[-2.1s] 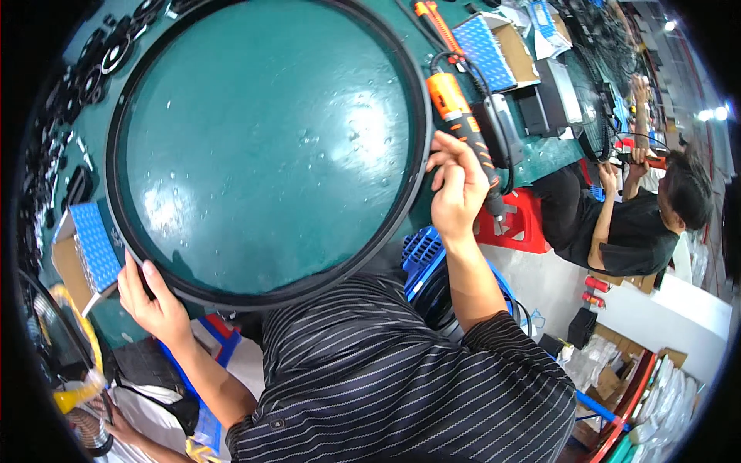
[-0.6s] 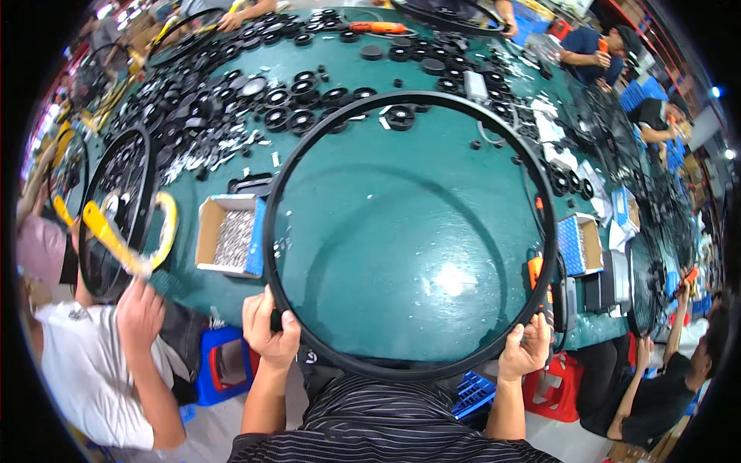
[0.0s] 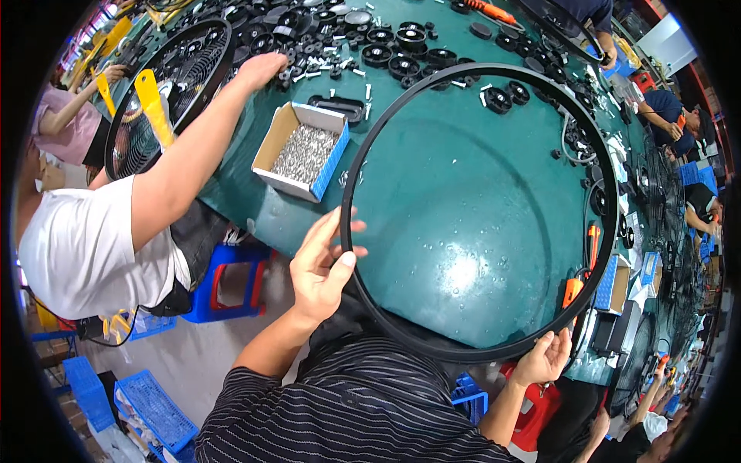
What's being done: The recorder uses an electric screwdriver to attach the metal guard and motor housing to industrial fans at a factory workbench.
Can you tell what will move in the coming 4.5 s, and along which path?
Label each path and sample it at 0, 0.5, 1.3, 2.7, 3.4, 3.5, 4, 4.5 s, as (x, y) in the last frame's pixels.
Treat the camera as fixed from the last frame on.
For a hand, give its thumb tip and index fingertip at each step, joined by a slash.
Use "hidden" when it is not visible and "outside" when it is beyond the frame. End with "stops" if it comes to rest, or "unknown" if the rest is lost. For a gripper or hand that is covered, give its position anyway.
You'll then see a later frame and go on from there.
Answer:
black fan rim ring: (479, 213) (466, 219) (478, 221) (480, 203) (499, 179) (498, 187) (583, 203) (499, 206)
left hand: (348, 254)/(340, 209) (322, 232)/(337, 195) (314, 180)/(327, 194) (323, 103)/(370, 113) (388, 164)/(423, 113) (389, 151)/(408, 111) (400, 169)/(399, 126) (436, 283)/(412, 191)
right hand: (548, 338)/(565, 330) (568, 314)/(583, 305) (554, 343)/(590, 345) (610, 294)/(600, 278) (542, 319)/(523, 307) (541, 324)/(524, 311) (538, 351)/(578, 346) (498, 347)/(498, 340)

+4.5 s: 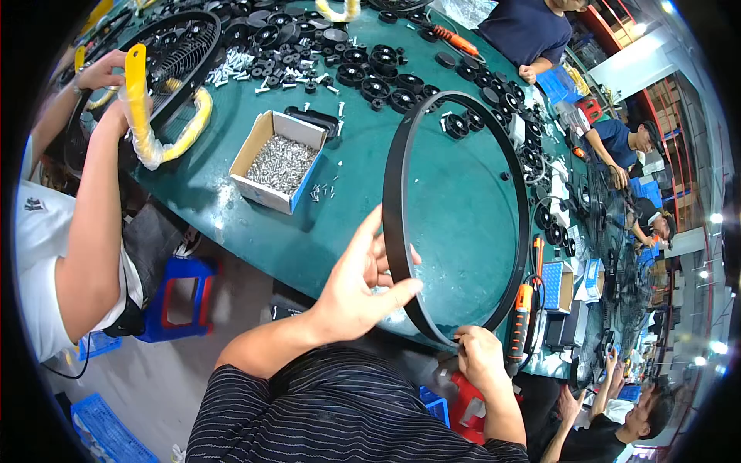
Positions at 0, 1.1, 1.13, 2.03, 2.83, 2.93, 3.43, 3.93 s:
black fan rim ring: (456, 220) (436, 240) (430, 240) stops
wire fan guard with motor housing: hidden hidden hidden (596, 205) (627, 151) (627, 157) (622, 160) (641, 145)
left hand: (416, 286)/(390, 203) (361, 296)/(352, 237) (356, 294)/(348, 237) (335, 267)/(326, 217) (338, 269)/(335, 224) (342, 268)/(338, 223) (346, 264)/(341, 224) (409, 231)/(386, 138)
right hand: (461, 348)/(462, 341) (433, 362)/(449, 336) (429, 360)/(445, 335) (575, 213)/(594, 217) (640, 204)/(641, 222) (641, 200)/(640, 218) (674, 213)/(661, 231) (721, 254)/(711, 254)

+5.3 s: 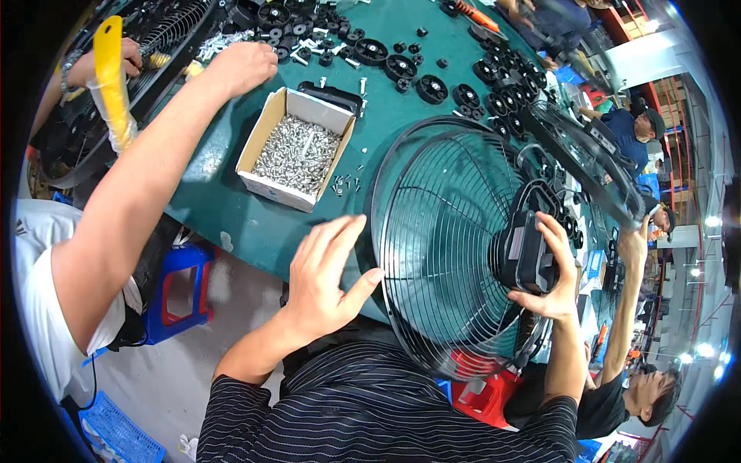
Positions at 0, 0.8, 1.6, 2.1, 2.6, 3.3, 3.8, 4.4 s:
black fan rim ring: (452, 237) (452, 237) (452, 237) (452, 237) (452, 237) (445, 230) (439, 240) (423, 235)
wire fan guard with motor housing: (465, 249) (472, 230) (446, 214) (441, 217) (469, 227) (463, 233) (451, 239) (426, 231)
left hand: (376, 270)/(361, 216) (349, 250)/(352, 213) (369, 260)/(360, 214) (359, 267)/(357, 220) (345, 244)/(337, 205) (350, 167)/(345, 140) (328, 150)/(332, 124) (271, 123)/(279, 96)
right hand: (515, 295)/(539, 227) (488, 276)/(509, 205) (502, 270)/(517, 207) (499, 275)/(515, 213) (530, 250)/(551, 234) (507, 297)/(518, 287) (469, 336)/(506, 317) (459, 360)/(510, 315)

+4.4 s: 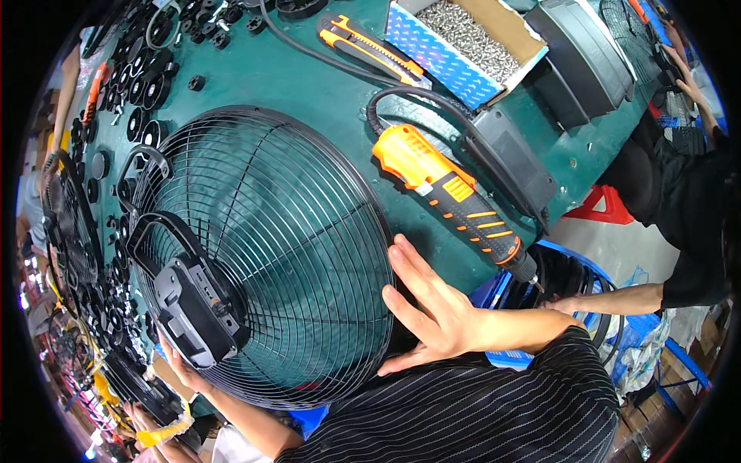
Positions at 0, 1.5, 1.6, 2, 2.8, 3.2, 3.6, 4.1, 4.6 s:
orange and black electric screwdriver: (449, 194) (448, 143) (475, 128) (689, 197) outside outside outside hidden hidden
small silver screw: hidden hidden hidden hidden hidden (315, 426) (318, 405) (305, 396) (336, 382)
left hand: (171, 354)/(159, 332) (183, 368)/(175, 362) (196, 357)/(190, 356) (193, 344)/(191, 342) (274, 429)/(278, 418) (307, 430)/(312, 417) (299, 412)/(307, 393) (292, 402)/(289, 390) (332, 387)/(325, 381)
right hand: (389, 369)/(383, 288) (471, 179)/(475, 126) (481, 174)/(489, 129) (720, 243)/(714, 175) unknown

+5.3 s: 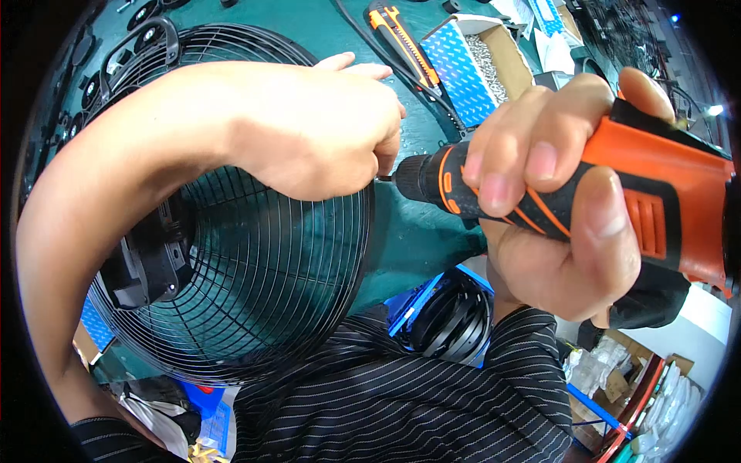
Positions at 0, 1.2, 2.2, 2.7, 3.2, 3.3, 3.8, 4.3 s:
black fan rim ring: (229, 208) (233, 218) (236, 222) (239, 218) (234, 213) (231, 211) (224, 206) (221, 195)
wire fan guard with motor housing: (214, 220) (217, 229) (220, 232) (223, 227) (221, 226) (218, 221) (211, 206) (203, 195)
orange and black electric screwdriver: (567, 185) (466, 222) (432, 259) (509, 268) (514, 278) (579, 220) (535, 286) (530, 299)
left hand: (338, 157)/(369, 167) (337, 161)/(340, 164) (342, 165)/(344, 165) (347, 166)/(358, 164) (355, 161)/(344, 158) (353, 167)/(342, 156) (278, 368)/(216, 343) (261, 346)/(202, 317)
right hand: (635, 217)/(636, 34) (343, 228)/outside (374, 265)/(405, 33) (464, 276)/(616, 112) (404, 279)/(442, 70) (553, 260)/(614, 50) (533, 266)/(582, 230) (518, 278)/(573, 237)

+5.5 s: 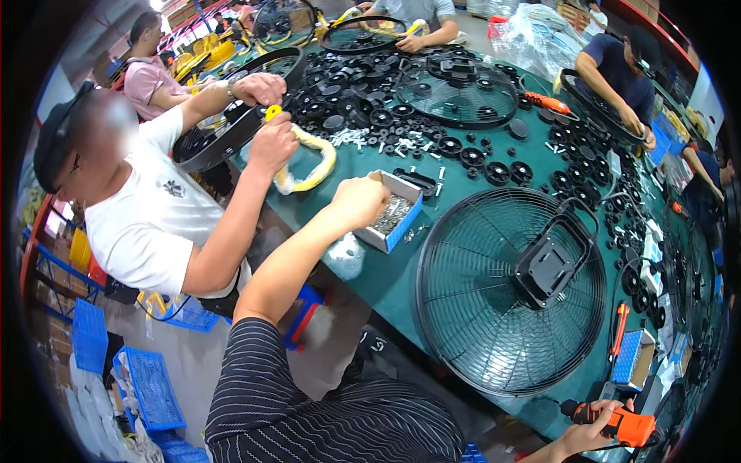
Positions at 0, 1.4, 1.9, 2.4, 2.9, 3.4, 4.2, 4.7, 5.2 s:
black fan rim ring: (509, 293) (509, 293) (509, 293) (509, 293) (496, 323) (502, 314) (513, 307) stops
wire fan guard with motor housing: (518, 287) (518, 287) (518, 287) (518, 287) (506, 314) (511, 309) (524, 302) stops
orange and black electric screwdriver: (608, 421) outside (573, 438) (577, 406) (565, 403) (597, 419) (611, 421) (612, 431) (562, 414)
left hand: (378, 209)/(379, 206) (502, 401)/(504, 419) (499, 414)/(514, 410) (495, 413)/(513, 413) (448, 372)/(473, 332) (432, 355)/(474, 324) (382, 209)/(386, 199) (381, 201)/(375, 199) (452, 395)/(471, 384)
right hand: (614, 403)/(629, 399) outside (569, 460)/(609, 431) (569, 428)/(609, 387) (539, 426)/(584, 387) (608, 442)/(625, 416) (611, 408)/(635, 394) (619, 428)/(647, 400) (595, 430)/(617, 387)

